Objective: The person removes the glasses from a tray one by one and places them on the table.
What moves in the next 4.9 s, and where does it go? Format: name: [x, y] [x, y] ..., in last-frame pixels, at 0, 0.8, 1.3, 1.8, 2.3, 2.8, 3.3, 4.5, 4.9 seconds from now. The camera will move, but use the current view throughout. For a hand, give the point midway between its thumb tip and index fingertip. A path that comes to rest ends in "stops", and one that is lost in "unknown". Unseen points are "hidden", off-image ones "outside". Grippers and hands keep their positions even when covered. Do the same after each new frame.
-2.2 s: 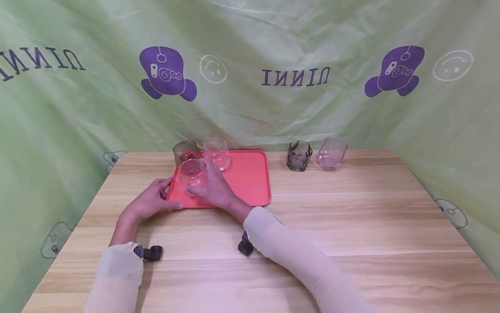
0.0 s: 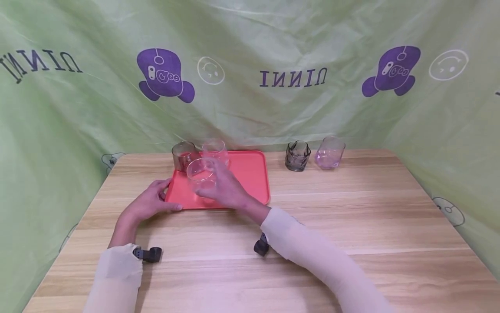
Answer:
clear round glass: [202, 177] [239, 173] [268, 173] [290, 177] [308, 174] [336, 167] [357, 163] [367, 152] [367, 153]
right hand: [197, 176] [236, 172] [264, 172] [287, 176] [307, 173] [337, 163] [358, 158] [371, 145] [372, 146]

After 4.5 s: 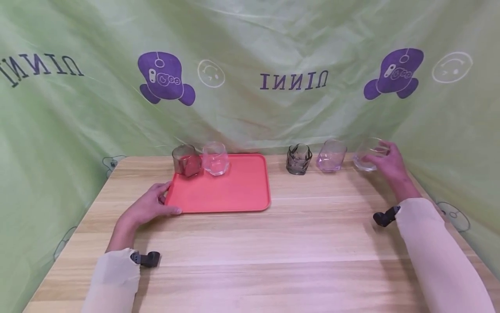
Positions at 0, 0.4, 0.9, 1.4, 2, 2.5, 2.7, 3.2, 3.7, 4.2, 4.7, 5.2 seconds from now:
right hand: [374, 149] [375, 149] [375, 151] [375, 152] [376, 151] [382, 143] [381, 137] [363, 128] [320, 133] [273, 147] [241, 158] [228, 155]

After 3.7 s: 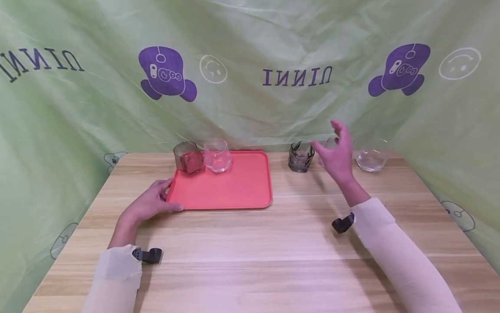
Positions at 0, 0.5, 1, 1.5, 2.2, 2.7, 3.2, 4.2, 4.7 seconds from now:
right hand: [323, 130] [276, 145] [242, 155] [229, 153] [218, 149] [216, 150] [215, 151] [216, 152] [220, 151]

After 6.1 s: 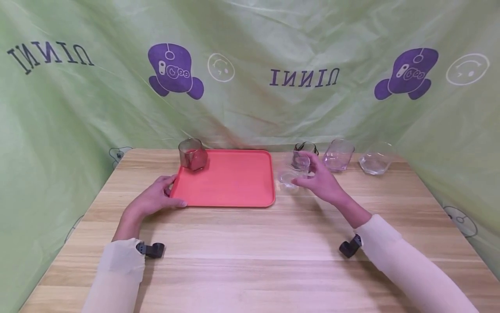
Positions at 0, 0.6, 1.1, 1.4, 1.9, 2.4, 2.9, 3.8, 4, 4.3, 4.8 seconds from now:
clear faceted glass: [294, 170] [317, 176] [328, 177] stops
right hand: [296, 167] [321, 173] [332, 172] [336, 170] [338, 170] [338, 170] [337, 171] [337, 170] [337, 169] [339, 167] [334, 162]

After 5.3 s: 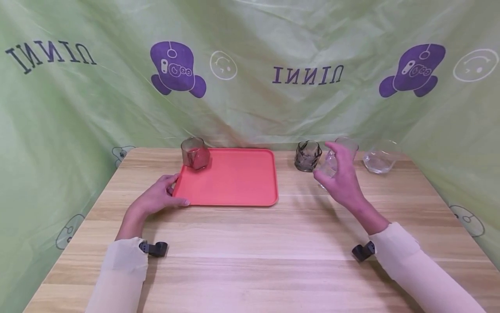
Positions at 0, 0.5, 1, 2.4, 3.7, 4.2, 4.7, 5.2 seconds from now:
right hand: [321, 158] [297, 156] [275, 156] [230, 148] [199, 145] [194, 147] stops

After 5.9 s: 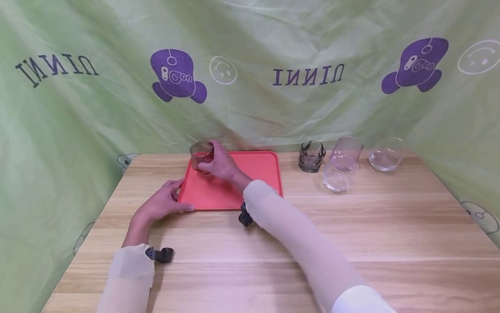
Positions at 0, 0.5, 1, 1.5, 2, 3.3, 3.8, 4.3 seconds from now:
smoky brown glass: [203, 157] [217, 160] [244, 162] [279, 151] [317, 140] [388, 155] [383, 167] [382, 170]
right hand: [201, 154] [215, 156] [243, 158] [281, 147] [322, 135] [396, 150] [391, 163] [390, 167]

